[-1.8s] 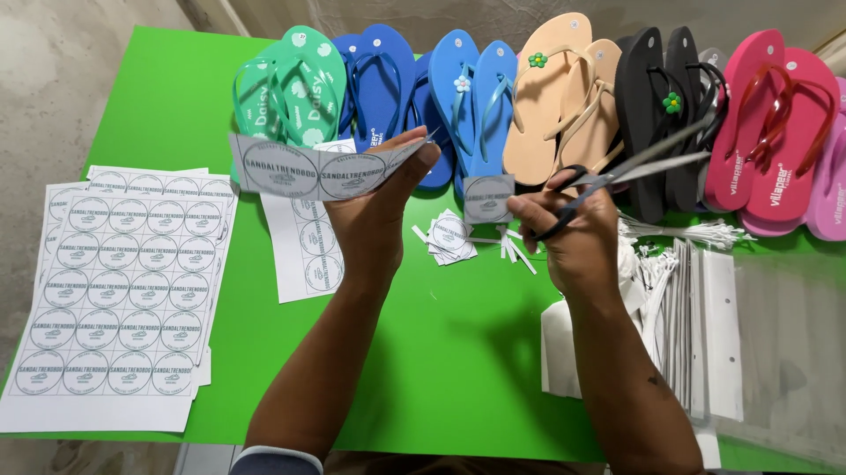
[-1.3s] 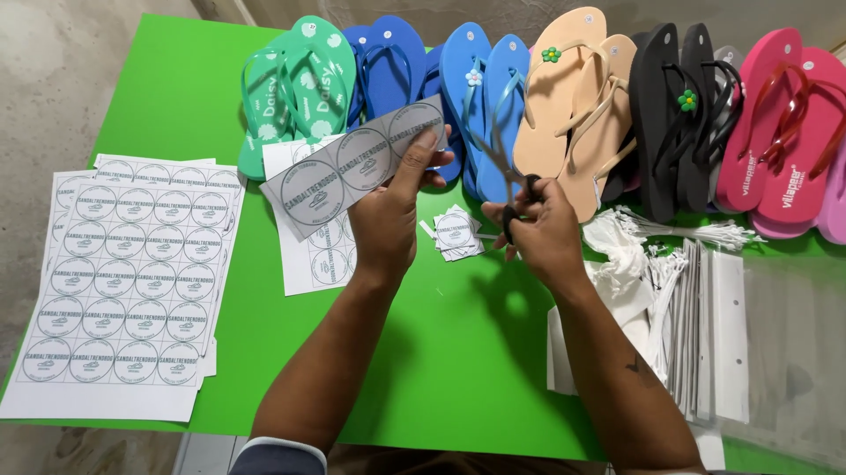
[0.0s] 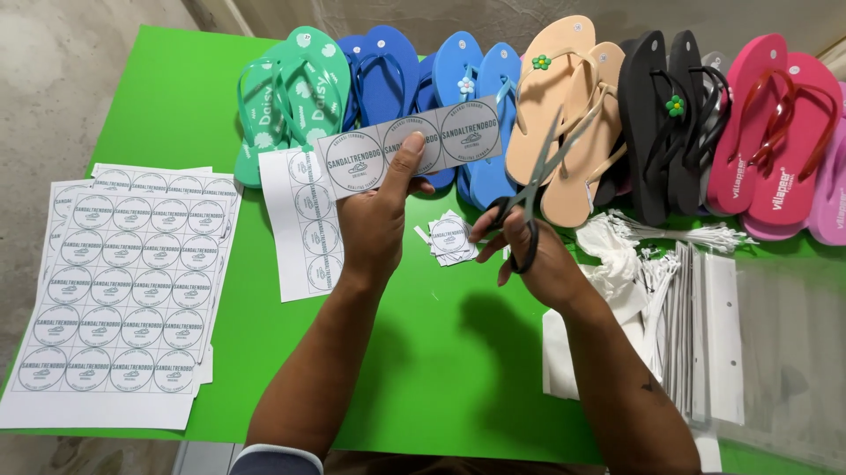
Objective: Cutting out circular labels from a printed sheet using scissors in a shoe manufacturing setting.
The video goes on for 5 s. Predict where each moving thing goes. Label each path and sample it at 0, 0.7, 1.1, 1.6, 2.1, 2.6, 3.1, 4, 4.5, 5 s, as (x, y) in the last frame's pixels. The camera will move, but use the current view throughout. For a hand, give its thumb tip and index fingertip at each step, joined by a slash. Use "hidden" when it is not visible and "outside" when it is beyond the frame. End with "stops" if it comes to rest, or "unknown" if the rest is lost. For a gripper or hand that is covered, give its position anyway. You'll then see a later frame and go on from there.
black-handled scissors: (531, 193) (478, 233) (478, 230) (478, 227) (477, 225) stops
printed label strip: (410, 146) (431, 159) (436, 161) (439, 161) (438, 161) (436, 160) (433, 158) (428, 159) (426, 161) (431, 165)
left hand: (418, 151)/(405, 134) (445, 162)/(437, 145) (450, 162)/(438, 140) (451, 163)/(437, 141) (450, 164)/(433, 138) (449, 159)/(436, 139) (445, 158)/(436, 141) (445, 156)/(435, 137) (447, 154)/(438, 140) (454, 158)/(448, 145)
right hand: (508, 208)/(476, 229) (462, 269)/(475, 295) (460, 268)/(476, 293) (460, 266)/(476, 293) (460, 262)/(476, 291) (456, 263)/(475, 293) (454, 262)/(470, 292) stops

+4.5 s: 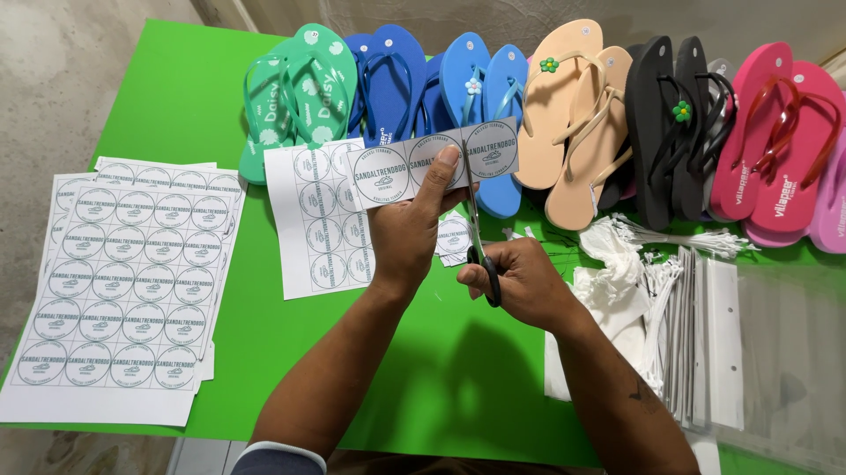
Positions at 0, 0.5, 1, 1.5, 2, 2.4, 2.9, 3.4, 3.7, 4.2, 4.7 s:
black-handled scissors: (475, 224) (478, 223) (480, 222) (479, 222) (477, 224) (475, 225) (477, 243) (619, 185) (657, 189) (670, 188) (655, 186)
printed label strip: (434, 161) (439, 165) (444, 168) (443, 169) (442, 171) (439, 171) (353, 165) (418, 183) (439, 187) (420, 177) (453, 186)
square printed label: hidden hidden hidden hidden hidden hidden (441, 147) (512, 183) (539, 189) (549, 189) (543, 195)
left hand: (455, 155)/(446, 140) (463, 158)/(457, 145) (466, 161)/(458, 144) (468, 161)/(456, 141) (473, 164)/(458, 146) (472, 163)/(457, 143) (413, 146)/(373, 118) (477, 175)/(456, 151) (501, 186)/(486, 174) (474, 170)/(483, 162) (504, 190)/(495, 180)
right hand: (454, 267)/(471, 294) (456, 264)/(471, 292) (459, 261)/(473, 289) (456, 259)/(472, 289) (453, 260)/(470, 291) (452, 263)/(469, 293) (466, 279)/(497, 298) (529, 210)/(547, 199) (549, 197)/(581, 187) (557, 196)/(589, 184) (545, 197)/(580, 183)

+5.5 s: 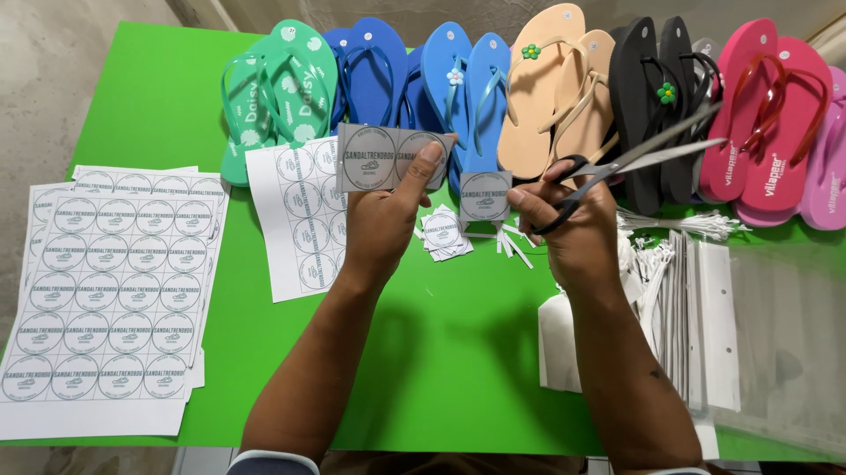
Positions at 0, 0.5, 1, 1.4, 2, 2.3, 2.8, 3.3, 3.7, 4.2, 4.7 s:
black-handled scissors: (605, 170) (504, 173) (600, 183) (638, 174) (652, 175) (561, 166) (463, 227) (467, 222) stops
printed label strip: (394, 160) (399, 158) (442, 175) (475, 169) (484, 165) (428, 123) (431, 130) (450, 140) stops
square printed label: (485, 197) (432, 231) stops
left hand: (439, 145)/(431, 159) (440, 150)/(430, 155) (493, 178)/(471, 157) (477, 159)/(473, 165) (473, 166)/(462, 172) (416, 132)/(413, 139) (418, 133)/(415, 140) (438, 144)/(434, 146) stops
right hand: (513, 191)/(547, 177) (476, 202)/(508, 192) (502, 204)/(535, 187) (532, 182)/(570, 172) (546, 175)/(583, 168) (536, 186)/(497, 199) (446, 266)/(451, 281) (448, 257)/(467, 283) stops

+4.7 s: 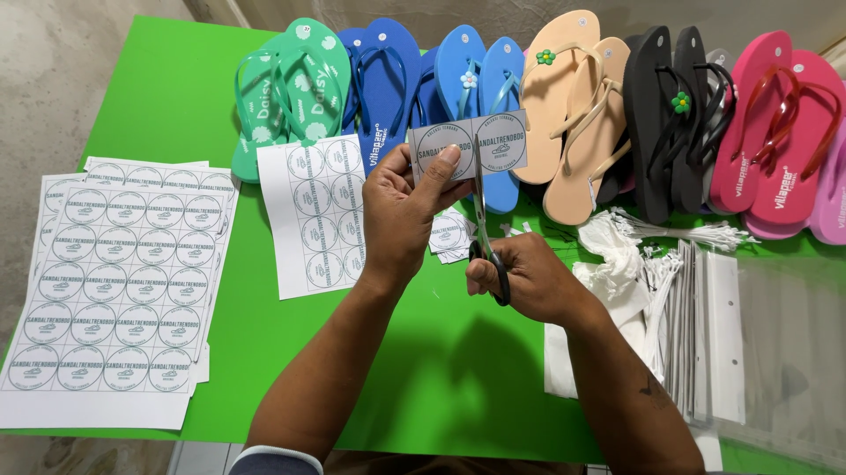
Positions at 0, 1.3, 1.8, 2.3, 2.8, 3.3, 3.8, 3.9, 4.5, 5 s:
black-handled scissors: (481, 222) (477, 219) (470, 220) (471, 221) (469, 221) (470, 222) (470, 222) (471, 222) (472, 222) (466, 242)
printed label strip: (468, 145) (458, 143) (449, 149) (455, 153) (449, 154) (456, 160) (456, 159) (459, 161) (458, 164) (363, 159)
left hand: (455, 148)/(449, 153) (451, 144)/(443, 151) (443, 140)/(438, 148) (446, 143)/(441, 150) (444, 142)/(441, 152) (448, 143)/(445, 154) (448, 143)/(445, 155) (451, 144)/(448, 155) (468, 157)/(448, 160) (404, 130)/(378, 125)
right hand: (460, 257)/(470, 291) (459, 255)/(473, 293) (450, 259)/(470, 295) (449, 262)/(468, 293) (447, 265)/(467, 295) (448, 265)/(465, 294) (447, 263)/(466, 293) (448, 262)/(467, 292) (447, 262)/(465, 293) (461, 289)/(496, 310)

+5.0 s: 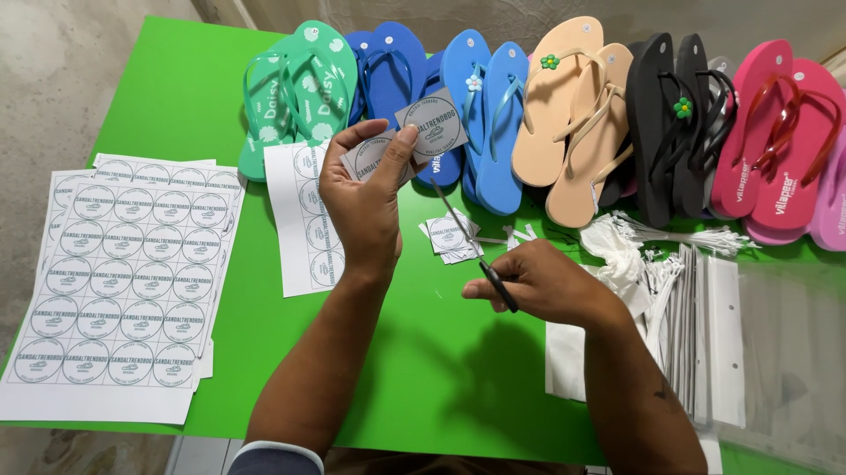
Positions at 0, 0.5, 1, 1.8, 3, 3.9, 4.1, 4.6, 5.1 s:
black-handled scissors: (471, 241) (650, 155) (647, 156) (612, 197) (564, 184) (491, 221) stops
printed label strip: (371, 157) (440, 192) (434, 207) (484, 232) (488, 164) (466, 144) stops
square printed label: (432, 125) (481, 208) (453, 235) stops
left hand: (412, 129)/(387, 124) (468, 199)/(459, 183) (440, 220)/(441, 202) (500, 267)/(490, 158) (488, 173)/(478, 183) (465, 151)/(453, 169) stops
right hand: (465, 288)/(499, 310) (606, 179)/(559, 207) (606, 181)/(557, 208) (507, 229)/(545, 195) (513, 215)/(529, 194) (474, 249)/(474, 277) stops

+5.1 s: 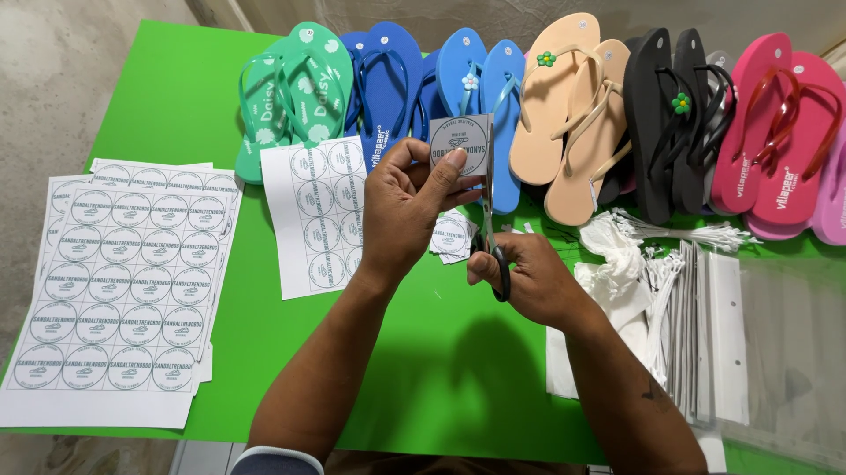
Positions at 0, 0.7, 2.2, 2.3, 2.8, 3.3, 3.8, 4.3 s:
black-handled scissors: (488, 218) (486, 214) (472, 221) (471, 221) (472, 221) (468, 222) (471, 222) (529, 199)
printed label strip: (460, 145) (458, 145) (439, 161) (438, 161) (437, 160) (432, 163) (436, 166) (445, 168)
right hand: (471, 248)/(477, 279) (464, 249)/(471, 283) (451, 258)/(466, 288) (449, 258)/(464, 288) (448, 259)/(464, 290) (444, 263)/(460, 292) (447, 260)/(463, 289) (487, 225)/(481, 258)

